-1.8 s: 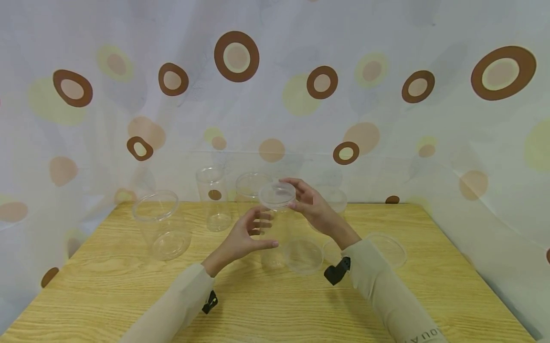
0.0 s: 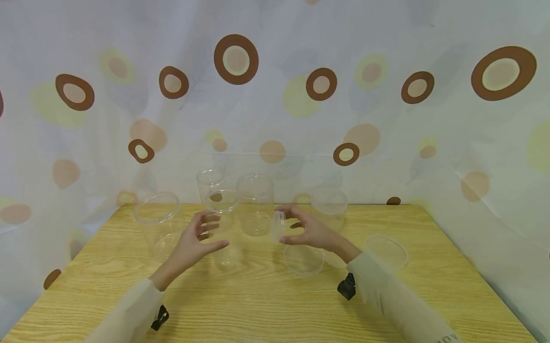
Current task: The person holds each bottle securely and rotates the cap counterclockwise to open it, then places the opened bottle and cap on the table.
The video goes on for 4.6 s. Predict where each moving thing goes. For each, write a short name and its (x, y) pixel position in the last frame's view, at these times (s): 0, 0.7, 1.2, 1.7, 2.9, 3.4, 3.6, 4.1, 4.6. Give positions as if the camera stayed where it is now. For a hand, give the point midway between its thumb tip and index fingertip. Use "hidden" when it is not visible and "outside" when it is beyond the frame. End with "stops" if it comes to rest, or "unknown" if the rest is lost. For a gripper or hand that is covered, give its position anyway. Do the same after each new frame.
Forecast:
narrow clear plastic jar: (225, 232) (210, 229) stops
small translucent lid: (278, 228) (265, 245) (265, 252) stops
left hand: (231, 225) (218, 226) (218, 226) (217, 225) (208, 197) (228, 185) (245, 189) (284, 210) (303, 222)
right hand: (285, 221) (269, 240) (264, 247) (264, 252) (288, 209) (314, 192) (324, 190) (338, 194) (342, 199)

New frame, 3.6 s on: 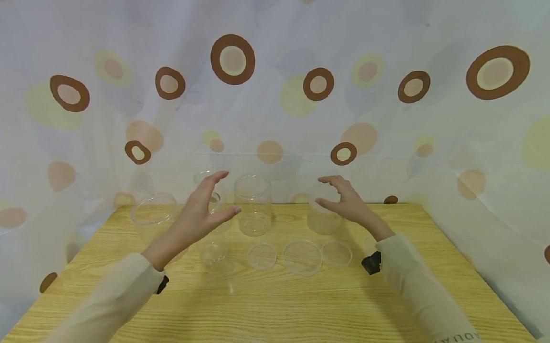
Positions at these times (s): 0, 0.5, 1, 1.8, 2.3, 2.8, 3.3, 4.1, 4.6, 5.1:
wide clear plastic jar: (325, 215) (325, 215) (325, 215) (325, 215) (325, 215) (326, 216) (326, 214) (321, 213) (317, 216) (311, 223)
wide frosted lid: (326, 196) (326, 196) (326, 196) (326, 196) (326, 196) (327, 198) (327, 196) (324, 195) (319, 197) (313, 203)
left hand: (243, 189) (282, 210) (301, 222) (311, 213) unknown
right hand: (322, 190) (336, 194) (340, 199) (341, 199) (342, 200) (340, 199) (338, 198) (337, 194) (332, 197) (324, 201)

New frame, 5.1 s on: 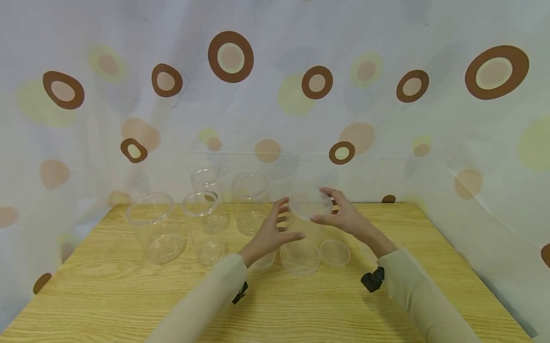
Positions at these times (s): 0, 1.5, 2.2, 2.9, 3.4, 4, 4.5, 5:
wide clear plastic jar: (308, 224) (296, 233) (297, 234) (294, 234) (293, 234) (294, 239) (289, 235) (289, 235)
wide frosted lid: (310, 203) (298, 210) (299, 211) (295, 210) (295, 211) (295, 216) (289, 212) (291, 212)
left hand: (302, 213) (294, 220) (296, 222) (295, 222) (294, 223) (295, 227) (289, 223) (289, 222)
right hand: (321, 202) (306, 207) stops

